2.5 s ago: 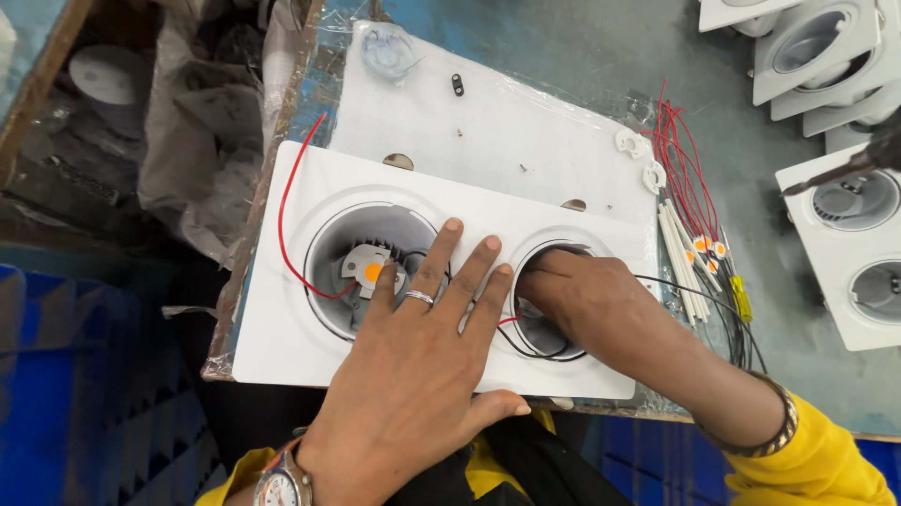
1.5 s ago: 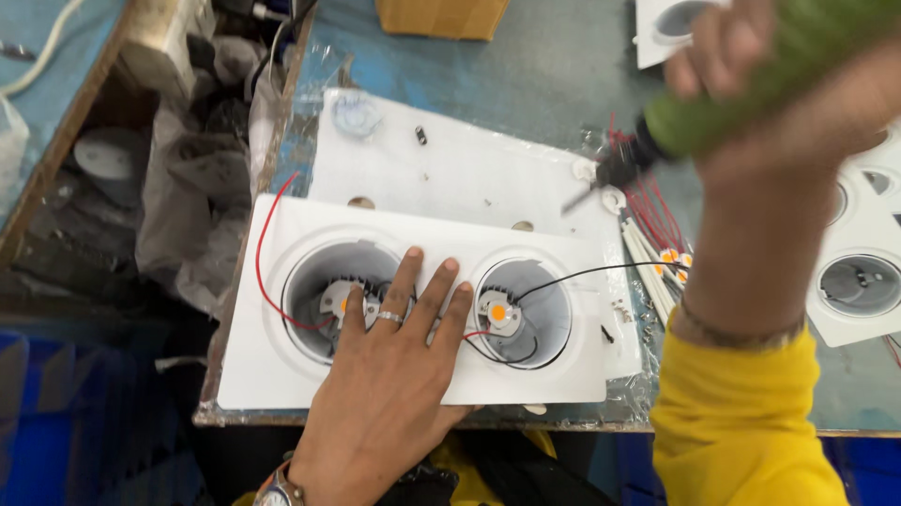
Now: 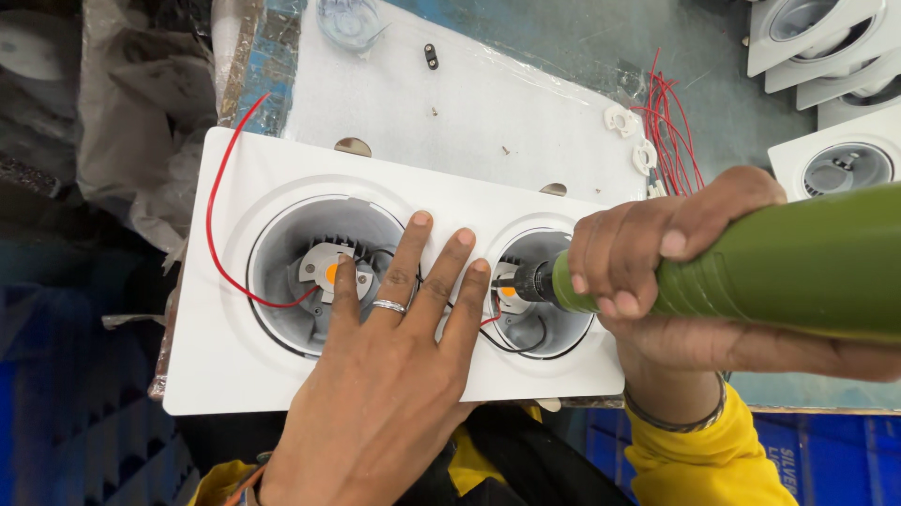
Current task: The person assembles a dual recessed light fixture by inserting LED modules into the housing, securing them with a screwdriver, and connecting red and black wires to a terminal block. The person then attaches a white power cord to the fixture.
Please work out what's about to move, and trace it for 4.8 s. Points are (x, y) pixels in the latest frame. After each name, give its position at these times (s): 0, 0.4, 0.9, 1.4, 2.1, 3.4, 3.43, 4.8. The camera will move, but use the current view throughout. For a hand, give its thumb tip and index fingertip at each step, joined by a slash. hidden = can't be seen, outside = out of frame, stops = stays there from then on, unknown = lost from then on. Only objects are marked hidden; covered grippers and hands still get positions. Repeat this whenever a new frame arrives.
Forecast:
white dual recessed light fixture: (401, 274) (409, 273) (418, 263) (441, 339) (446, 357) (462, 316) (462, 317) (443, 256)
green electric screwdriver: (732, 270) (744, 246) (866, 268) hidden hidden hidden hidden (849, 86)
red and black LED wire pair: (493, 320) (493, 320) (493, 320) (513, 406) (612, 344) (653, 324) stops
left hand: (461, 373)/(471, 268) (503, 388)/(472, 261) (585, 248)/(530, 191) (586, 227)/(536, 192) (593, 330)/(690, 210) (548, 287)/(609, 216) (550, 288)/(609, 216) (520, 190)/(513, 122)
right hand: outside/(686, 254) outside/(673, 245) outside/(812, 227) (532, 288)/(580, 280) (607, 350)/(608, 324) (731, 370)/(726, 361) (713, 382)/(698, 365) (786, 341)/(796, 348)

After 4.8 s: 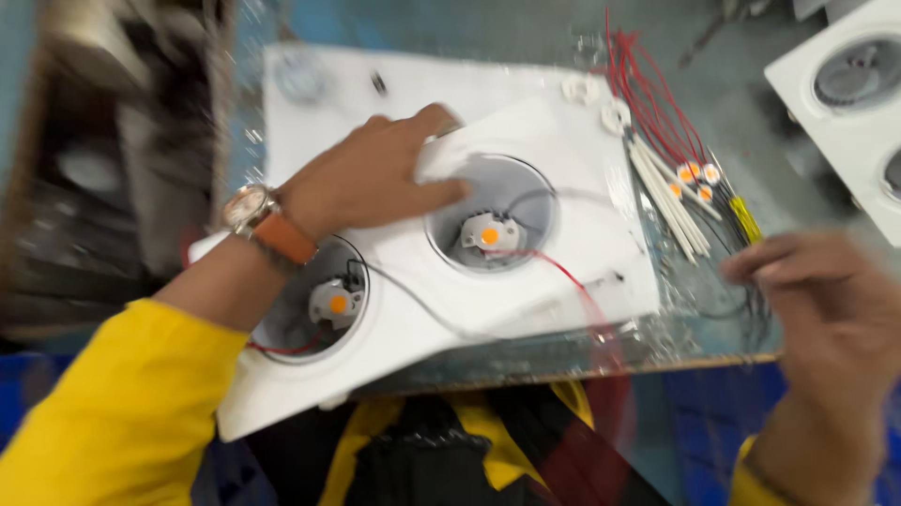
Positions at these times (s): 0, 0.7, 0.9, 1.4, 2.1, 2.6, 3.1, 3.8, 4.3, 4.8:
white dual recessed light fixture: (408, 267) (378, 218) (372, 220) (451, 320) (454, 321) (463, 317) (462, 320) (459, 320) (461, 316) (472, 311)
red and black LED wire pair: (570, 278) (570, 278) (570, 278) (570, 278) (574, 284) (597, 311) (558, 269) (554, 272) stops
left hand: (457, 194)/(446, 137) (399, 162)/(411, 164) (401, 160)/(404, 155) (508, 238)/(499, 163) (514, 226)/(521, 188) (514, 224)/(515, 192) (511, 234)/(517, 180) (523, 245)/(522, 181) (518, 245)/(523, 178) (518, 226)/(521, 194)
right hand: (760, 278)/(763, 282) (582, 337)/(576, 335) (577, 335)/(571, 333) (614, 318)/(598, 294) (620, 317)/(614, 297) (661, 388)/(660, 373) (570, 276)/(552, 267) (564, 286)/(545, 273) (560, 297)/(534, 276) (567, 296)/(556, 287)

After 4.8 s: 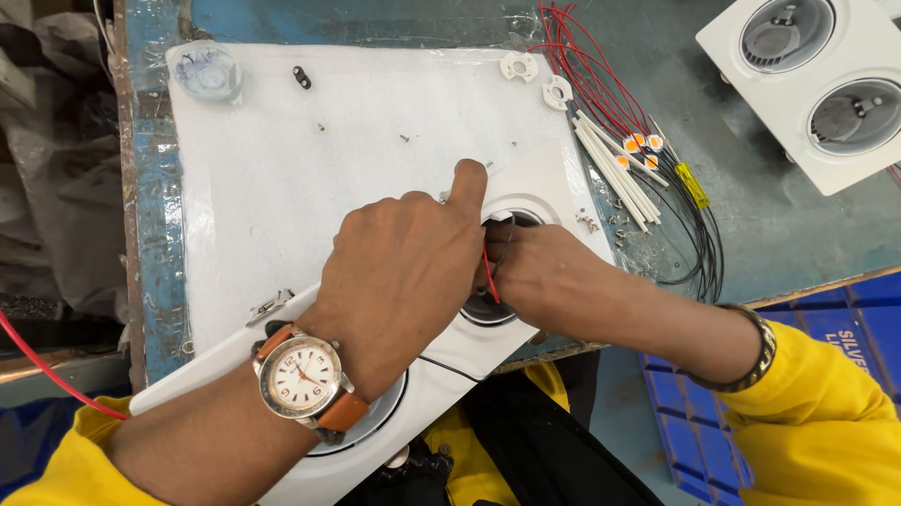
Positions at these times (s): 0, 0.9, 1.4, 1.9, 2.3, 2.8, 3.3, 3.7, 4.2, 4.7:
white dual recessed light fixture: (408, 330) (412, 311) (396, 311) (403, 323) (390, 310) (421, 308) (399, 275) (393, 286) (398, 311) (407, 314)
red and black LED wire pair: (42, 368) (42, 368) (42, 368) (42, 368) (42, 368) (42, 368) (198, 425) (307, 464) outside (418, 392)
red and black LED wire pair: (490, 270) (479, 245) (459, 255) (544, 363) (519, 354) stops
left hand: (449, 229)/(449, 191) (461, 207)/(428, 153) (444, 203)/(408, 149) (449, 225)/(421, 167) (426, 208)/(389, 149) (389, 324)/(359, 261) (396, 415)/(383, 330) (395, 384)/(392, 307) (365, 346)/(363, 280) (355, 348)/(377, 284)
right hand: (512, 290)/(501, 281) (589, 282)/(579, 262) (499, 321)/(498, 346) (570, 384)/(566, 409) (586, 413)/(585, 436) (559, 274)/(537, 237) (544, 223)/(545, 191) (448, 374)/(445, 358) (419, 387)/(428, 371) (484, 383)/(460, 353)

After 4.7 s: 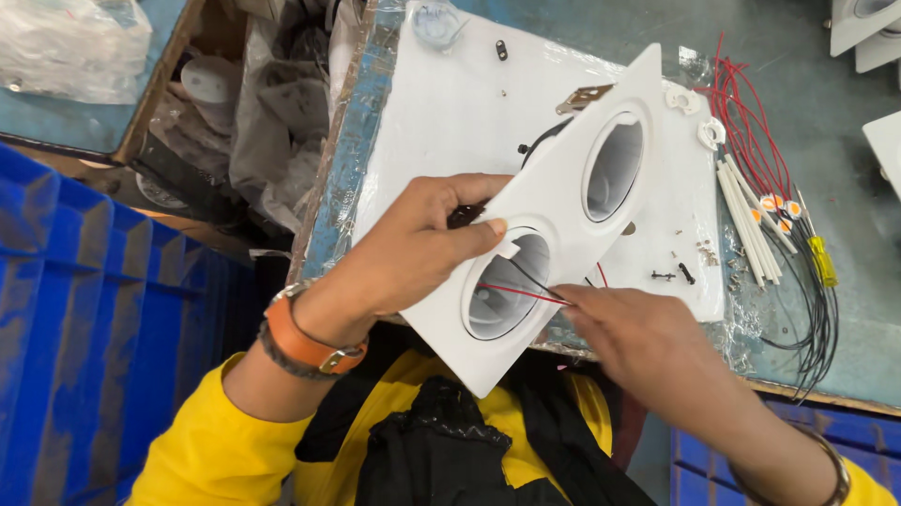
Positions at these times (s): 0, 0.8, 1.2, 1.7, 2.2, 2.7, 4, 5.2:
white dual recessed light fixture: (549, 222) (552, 223) (534, 220) (534, 221) (527, 220) (522, 218) (521, 202) (521, 197)
red and black LED wire pair: (532, 291) (570, 259) (537, 253) (524, 247) (513, 242) (504, 241) (469, 246) (467, 274)
left hand: (500, 231)/(529, 193) (512, 246)/(544, 205) (496, 230)/(531, 191) (487, 221)/(522, 183) (478, 216)/(516, 176) (470, 211)/(507, 175) (435, 193)/(463, 156) (418, 177)/(444, 148)
right hand: (573, 325)/(560, 293) (616, 331)/(614, 322) (515, 295)/(502, 283) (506, 295)/(496, 279) (495, 291)/(490, 279) (498, 294)/(484, 280) (476, 296)/(484, 292) (558, 367)/(565, 335)

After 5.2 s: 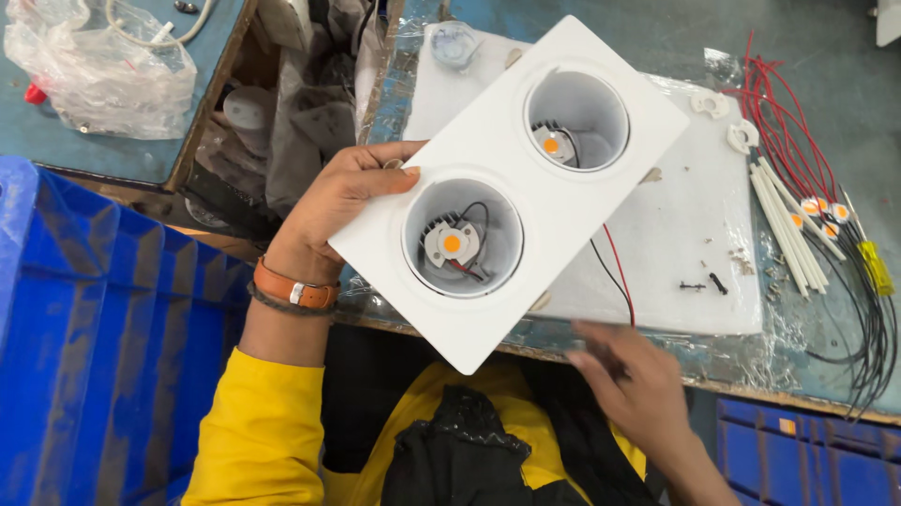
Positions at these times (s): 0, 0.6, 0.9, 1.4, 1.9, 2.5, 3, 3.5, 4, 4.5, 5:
white dual recessed light fixture: (514, 186) (496, 187) (500, 176) (501, 173) (509, 195) (559, 228) (592, 233) (582, 169) stops
red and black LED wire pair: (469, 267) (467, 274) (462, 265) (462, 265) (484, 350) (528, 341) (532, 330) (560, 258) (555, 284) (559, 281) (569, 270)
left hand: (414, 175)/(439, 148) (409, 184)/(432, 151) (402, 170)/(432, 149) (396, 169)/(424, 146) (414, 163)/(441, 151) (487, 165)/(503, 173) (542, 147)/(546, 158) (637, 437)/(637, 424) (633, 382)/(620, 360) (578, 321)/(582, 324) (597, 315)/(600, 317)
right hand: (573, 361)/(578, 328) (592, 393)/(603, 384) (569, 346)/(572, 313) (505, 292)/(493, 275) (445, 292)/(473, 220) (504, 310)/(506, 267) (539, 284)/(524, 289) (582, 286)/(562, 290) (612, 358)/(594, 359) (863, 216)/(838, 234) outside

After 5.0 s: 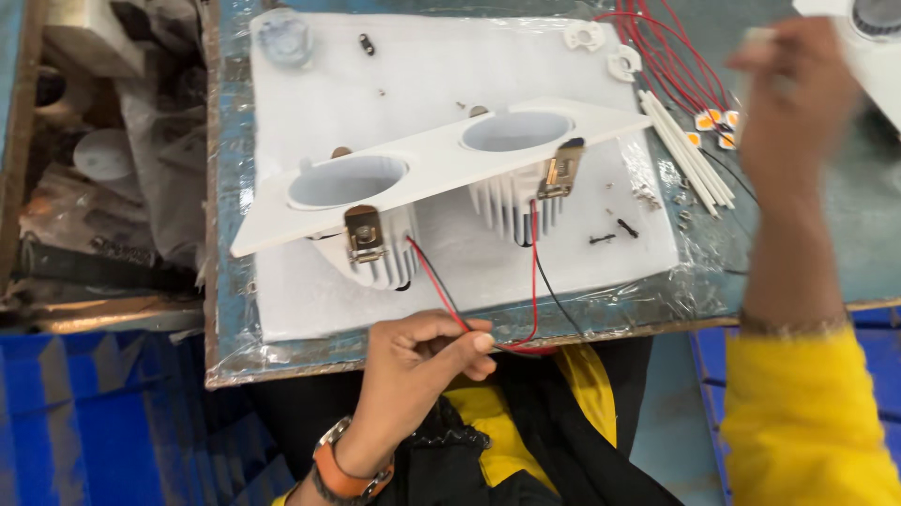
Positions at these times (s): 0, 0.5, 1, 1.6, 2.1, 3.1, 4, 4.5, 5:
white dual recessed light fixture: (436, 180) (436, 180) (436, 180) (436, 180) (436, 180) (436, 180) (392, 202) (388, 200) (381, 200)
red and black LED wire pair: (443, 292) (458, 302) (464, 295) (462, 292) (459, 288) (408, 253) (573, 275) hidden hidden
thin white wire sleeve: (760, 37) (599, 361) (592, 341) (578, 344) (577, 342) (540, 284) (464, 259) (435, 261) (433, 260)
left hand: (480, 336)/(488, 333) (519, 341)/(516, 327) (523, 329)/(520, 311) (531, 340)/(530, 324) (531, 337)/(531, 326) (416, 274)/(470, 273) (313, 244)/(303, 229) (311, 244)/(299, 227) (306, 244)/(292, 222)
right hand: (752, 57)/(760, 44) (597, 365)/(596, 345) (590, 353)/(592, 332) (579, 352)/(578, 332) (574, 352)/(575, 331) (449, 291)/(442, 266) (408, 266)/(396, 254) (407, 270)/(411, 258) (391, 270)/(404, 256)

